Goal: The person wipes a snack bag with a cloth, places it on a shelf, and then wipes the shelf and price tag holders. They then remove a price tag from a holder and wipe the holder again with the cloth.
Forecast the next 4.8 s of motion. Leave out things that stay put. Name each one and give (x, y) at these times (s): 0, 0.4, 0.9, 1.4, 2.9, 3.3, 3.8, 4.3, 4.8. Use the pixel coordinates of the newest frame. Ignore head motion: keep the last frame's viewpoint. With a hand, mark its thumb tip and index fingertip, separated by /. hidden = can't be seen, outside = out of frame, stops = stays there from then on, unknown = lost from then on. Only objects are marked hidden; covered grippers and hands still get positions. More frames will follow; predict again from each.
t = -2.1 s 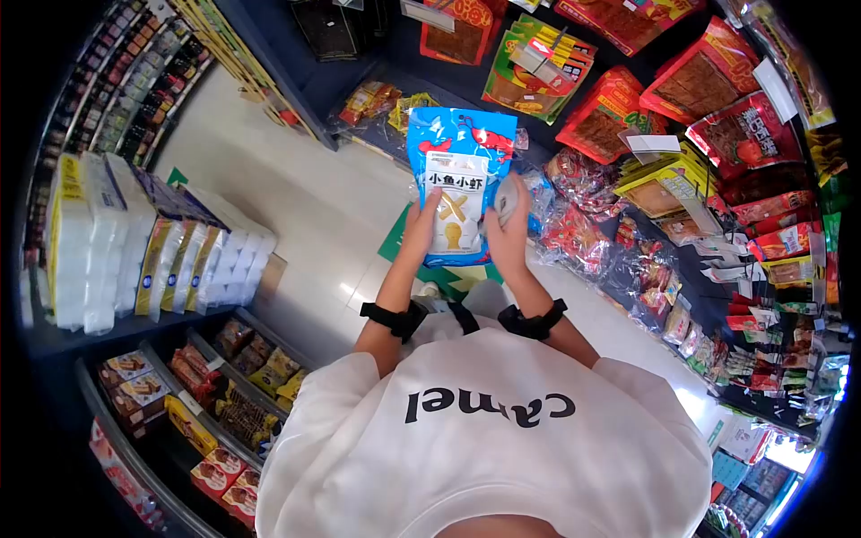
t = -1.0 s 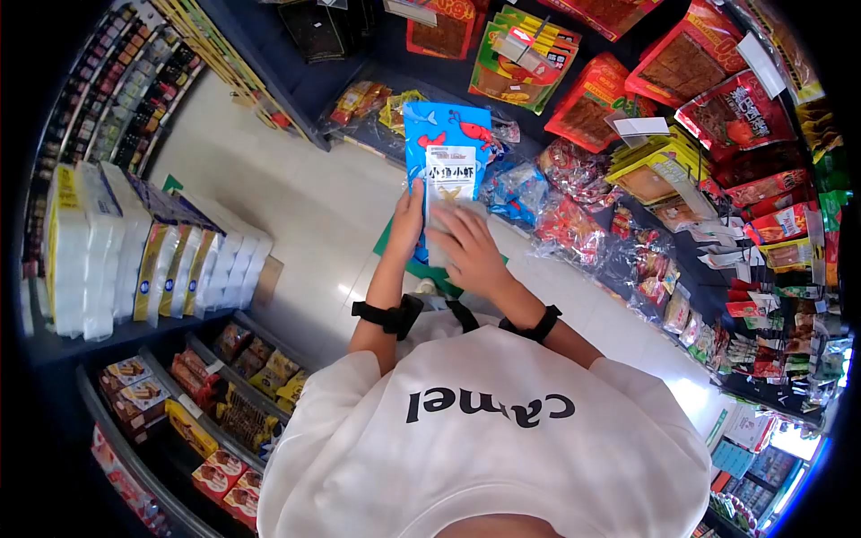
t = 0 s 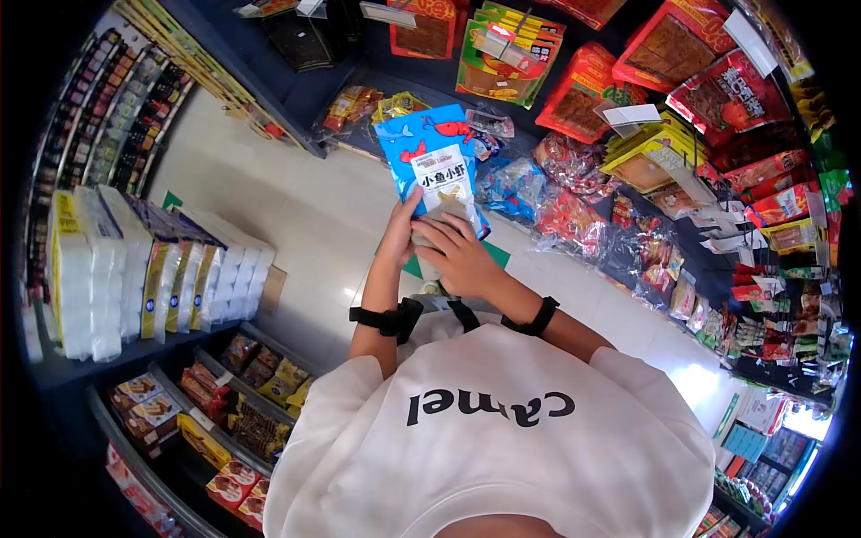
blue snack bag: (436, 175) (408, 171) (410, 170) (411, 178) (429, 183) (419, 188) (463, 194) (425, 187) (449, 195)
gray cloth: (430, 239) (466, 251) (448, 248) (488, 232) (456, 257) (500, 227) (468, 206) (475, 255) (501, 236)
left hand: (416, 183)/(430, 180) (389, 176)/(406, 170) (387, 178)/(404, 171) (386, 181)/(407, 175) (407, 186)/(427, 185) (394, 181)/(412, 178) (441, 189)/(458, 189) (399, 184)/(420, 181) (419, 186)/(439, 187)
right hand: (434, 260)/(422, 246) (463, 271)/(451, 259) (450, 278)/(442, 267) (482, 252)/(476, 240) (464, 276)/(447, 264) (506, 244)/(494, 229) (471, 227)/(467, 190) (490, 266)/(471, 250) (501, 251)/(494, 226)

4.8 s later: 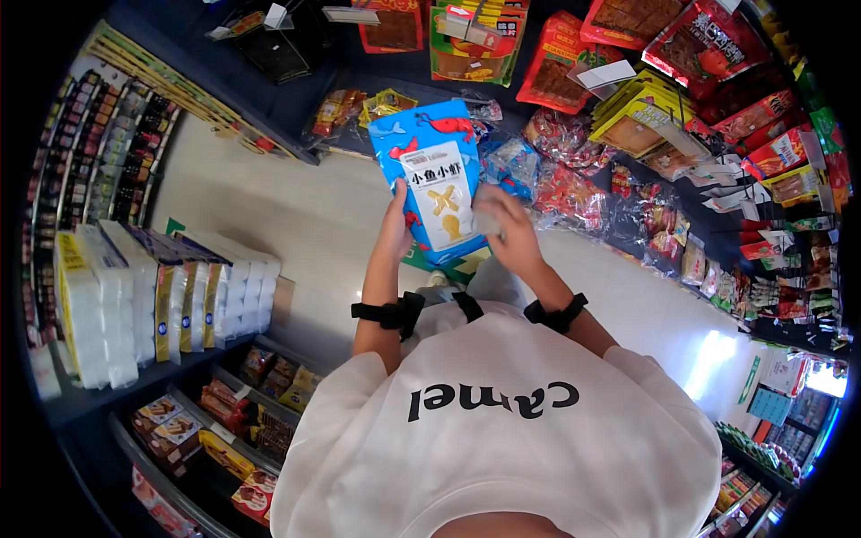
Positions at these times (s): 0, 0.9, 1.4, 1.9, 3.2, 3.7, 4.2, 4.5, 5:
blue snack bag: (432, 179) (438, 200) (467, 203) (482, 201) (507, 170) stops
gray cloth: (488, 213) (491, 240) (512, 222) (519, 207) (513, 219) (517, 230) (507, 227) (497, 236) (486, 240)
left hand: (400, 174)/(422, 173) (423, 214)/(431, 213) (425, 212)/(451, 213) (470, 212)/(465, 215) (501, 180)/(503, 178) (509, 177)/(510, 183) (486, 194)/(484, 201) (464, 245)/(464, 253) (449, 256)/(448, 257)
right hand: (491, 228)/(480, 203) (495, 231)/(483, 222) (510, 210)/(510, 215) (511, 195)/(513, 199) (514, 210)/(514, 202) (518, 221)/(519, 216) (507, 217)/(507, 214) (497, 227)/(497, 221) (484, 234)/(484, 226)

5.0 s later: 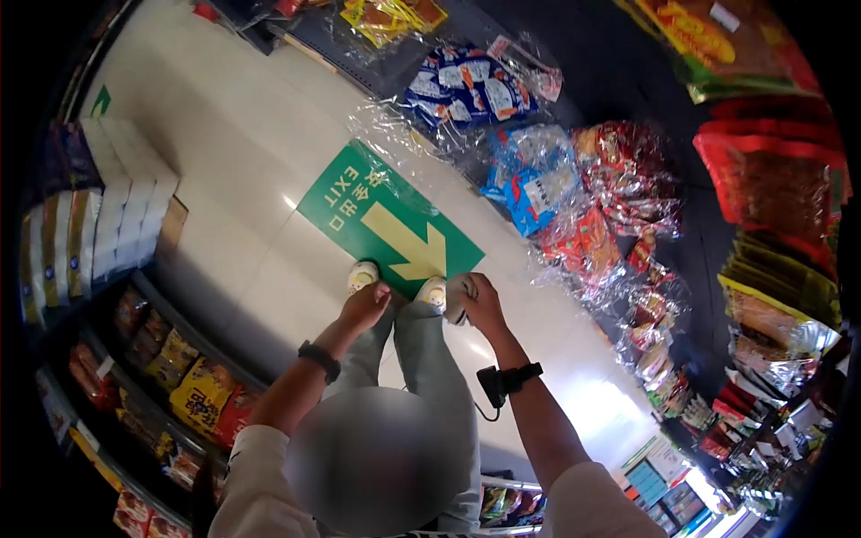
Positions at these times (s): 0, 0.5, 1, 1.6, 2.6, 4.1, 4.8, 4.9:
gray cloth: (457, 299) (438, 291) (454, 457) outside hidden hidden hidden hidden
left hand: (388, 290)/(385, 288) (366, 283)/(364, 277) (445, 476)/(435, 377) outside/(597, 529) unknown
right hand: (459, 290)/(463, 272) (440, 283)/(444, 260) (432, 464)/(478, 436) outside/(700, 519) unknown

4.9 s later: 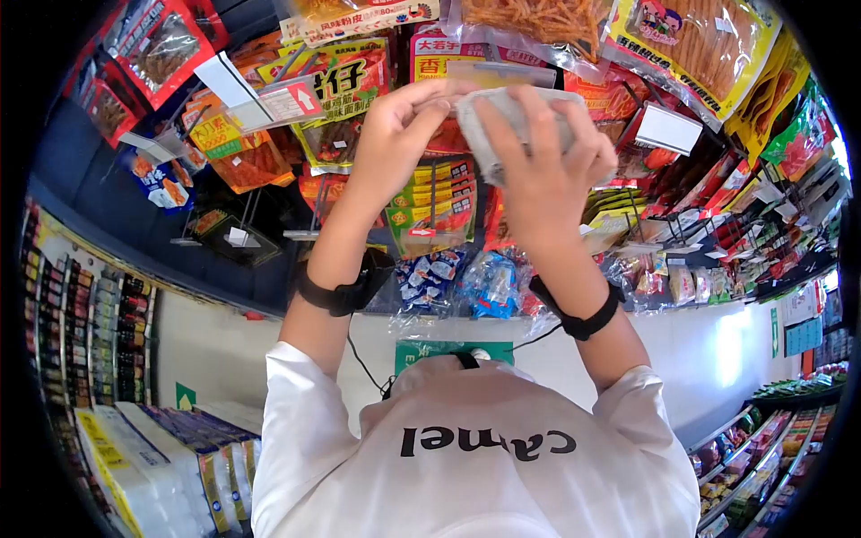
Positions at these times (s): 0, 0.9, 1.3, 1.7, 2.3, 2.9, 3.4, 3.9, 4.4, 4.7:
gray cloth: (515, 130) (539, 266) (422, 256) (447, 248) (423, 261) (417, 263) (469, 262) (522, 279) (574, 279) (551, 259)
left hand: (448, 100)/(469, 80) (408, 247)/(406, 237) (396, 241)/(409, 242) (399, 241)/(412, 238) (395, 242)/(406, 238) (398, 242)/(405, 239) (400, 240)/(412, 239) (406, 248)/(419, 247) (539, 242)/(536, 239) (532, 240)/(539, 240)
right hand: (502, 142)/(490, 109) (536, 274)/(533, 242) (434, 269)/(414, 239) (451, 256)/(446, 232) (429, 269)/(423, 242) (426, 273)/(417, 242) (475, 277)/(473, 246) (528, 296)/(525, 264) (568, 293)/(585, 261) (554, 275)/(553, 248)

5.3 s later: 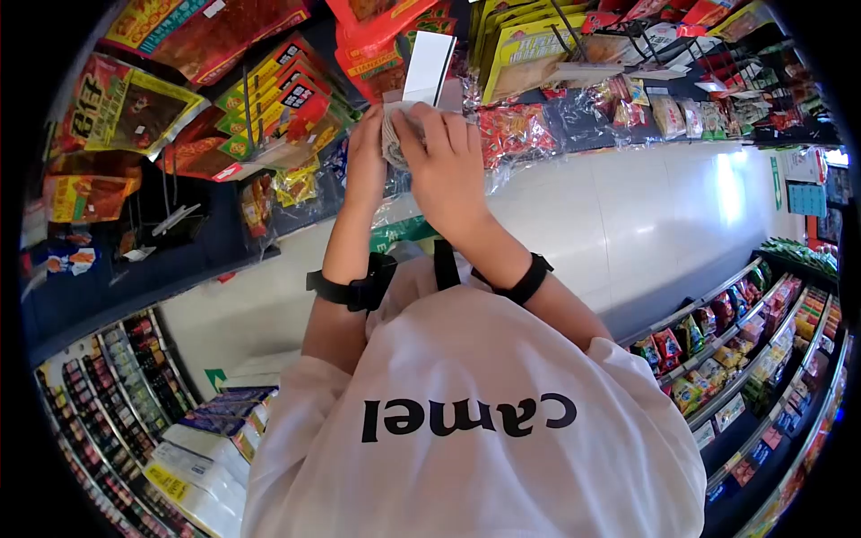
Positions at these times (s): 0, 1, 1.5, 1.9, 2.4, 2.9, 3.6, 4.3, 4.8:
gray cloth: (404, 134) (483, 110) (506, 135) (400, 140) (358, 221) (252, 256) (181, 240) (174, 238) (184, 232)
left hand: (368, 104)/(387, 104) (382, 106)/(406, 114) (382, 147)/(403, 152) (292, 215)/(308, 215) (181, 219)/(166, 205) (164, 230)/(176, 218) (166, 228)/(179, 231) stops
right hand: (411, 150)/(401, 115) (496, 137)/(490, 97) (511, 155)/(513, 131) (412, 159)/(413, 103) (369, 232)/(354, 193) (269, 270)/(245, 238) (186, 250)/(171, 230) (186, 254)/(165, 230) (198, 247)/(174, 221)

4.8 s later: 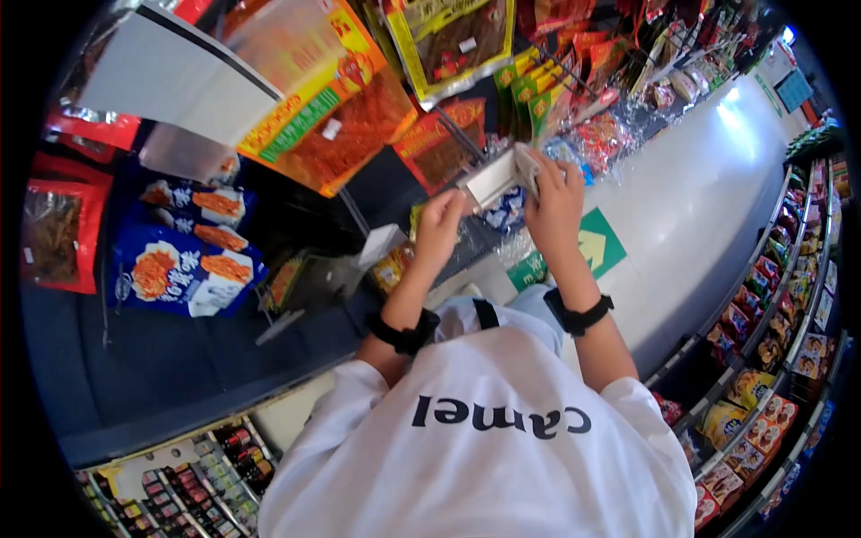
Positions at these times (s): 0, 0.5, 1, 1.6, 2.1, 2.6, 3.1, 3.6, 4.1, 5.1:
gray cloth: (530, 168) (490, 207) (536, 215) (473, 152) (218, 163) (310, 86) (274, 114) (225, 159) (196, 211) (468, 270)
clear tag holder with black-striped white card: (215, 108) (215, 108) (215, 108) (215, 108) (351, 41) (355, 73) (357, 61) (352, 39) (367, 41) hidden
left hand: (459, 188)/(470, 198) (456, 191)/(465, 197) (452, 210)/(472, 206) (306, 237)/(265, 208) (224, 160)/(200, 117) (190, 160)/(210, 136) (195, 157)/(217, 135) (191, 169)/(211, 122) (257, 179)/(214, 127) (307, 313)/(293, 324)
right hand: (537, 192)/(529, 146) (502, 234)/(492, 188) (542, 236)/(541, 198) (468, 176)/(469, 102) (230, 181)/(174, 165) (319, 101)/(259, 69) (284, 125)/(232, 96) (249, 161)/(178, 144) (204, 225)/(157, 199) (486, 277)/(449, 257)

